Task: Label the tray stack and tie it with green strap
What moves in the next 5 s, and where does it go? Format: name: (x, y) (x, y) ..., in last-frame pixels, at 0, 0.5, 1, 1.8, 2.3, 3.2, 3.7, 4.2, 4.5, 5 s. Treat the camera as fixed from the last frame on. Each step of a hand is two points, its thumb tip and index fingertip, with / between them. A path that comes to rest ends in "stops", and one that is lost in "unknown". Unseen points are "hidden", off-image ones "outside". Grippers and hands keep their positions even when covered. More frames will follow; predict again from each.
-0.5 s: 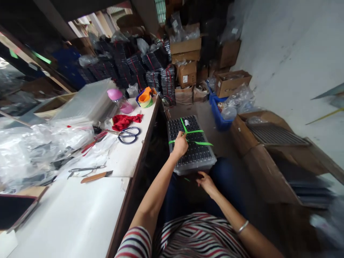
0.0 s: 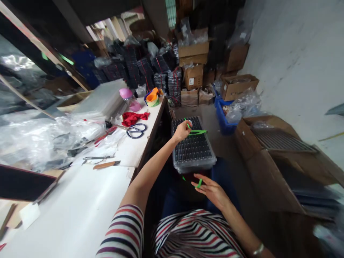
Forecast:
green strap: (191, 131) (189, 136) (187, 137) (189, 135) (189, 135) (194, 138) (189, 135) (188, 137) (188, 137) (189, 134)
left hand: (188, 130)/(192, 128) (187, 178)/(193, 173) (191, 183)/(193, 175) (175, 143)/(174, 141) (167, 145)/(168, 141) (193, 140)/(198, 139) (193, 143)/(196, 142) (193, 142)/(193, 149) (193, 142)/(193, 149) (192, 143)/(195, 143)
right hand: (203, 187)/(197, 177) (202, 175)/(193, 170) (198, 165)/(194, 164) (186, 160)/(180, 154) (181, 151)/(177, 146) (197, 170)/(196, 158) (205, 220)/(198, 205) unknown

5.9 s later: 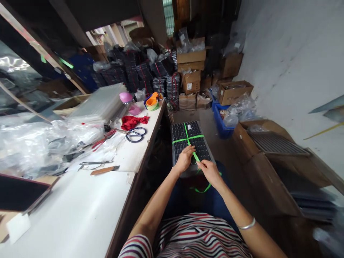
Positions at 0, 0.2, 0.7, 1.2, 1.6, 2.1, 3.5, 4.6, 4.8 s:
green strap: (188, 140) (191, 140) (191, 139) (198, 135) (197, 134) (192, 137) (190, 139) stops
left hand: (193, 153)/(198, 151) (194, 145)/(196, 142) (193, 137)/(193, 135) (195, 137)/(193, 133) (195, 136)/(192, 133) (199, 143)/(196, 149) (199, 171)/(203, 173) (190, 151)/(191, 160) (196, 154)/(196, 161)
right hand: (196, 162)/(199, 165) (194, 164)/(198, 172) (207, 162)/(205, 167) (204, 195)/(199, 195) (204, 195)/(198, 197) (202, 183)/(193, 182) (204, 171)/(200, 169) (199, 175)/(198, 180) (197, 176)/(194, 176)

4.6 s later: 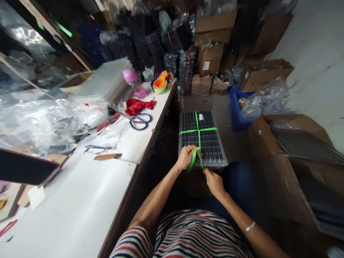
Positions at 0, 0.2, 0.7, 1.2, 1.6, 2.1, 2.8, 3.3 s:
left hand: (198, 145)/(199, 155) (205, 149)/(203, 156) (205, 157)/(206, 159) (204, 158)/(206, 159) (197, 160)/(203, 156) (197, 159)/(202, 159) (195, 157)/(194, 162) (199, 162)/(199, 164)
right hand: (205, 171)/(203, 175) (203, 173)/(200, 172) (221, 170)/(218, 162) (205, 167)/(200, 165) (204, 158)/(202, 159) (200, 161)/(199, 164) (211, 167)/(210, 172) (212, 165)/(210, 169)

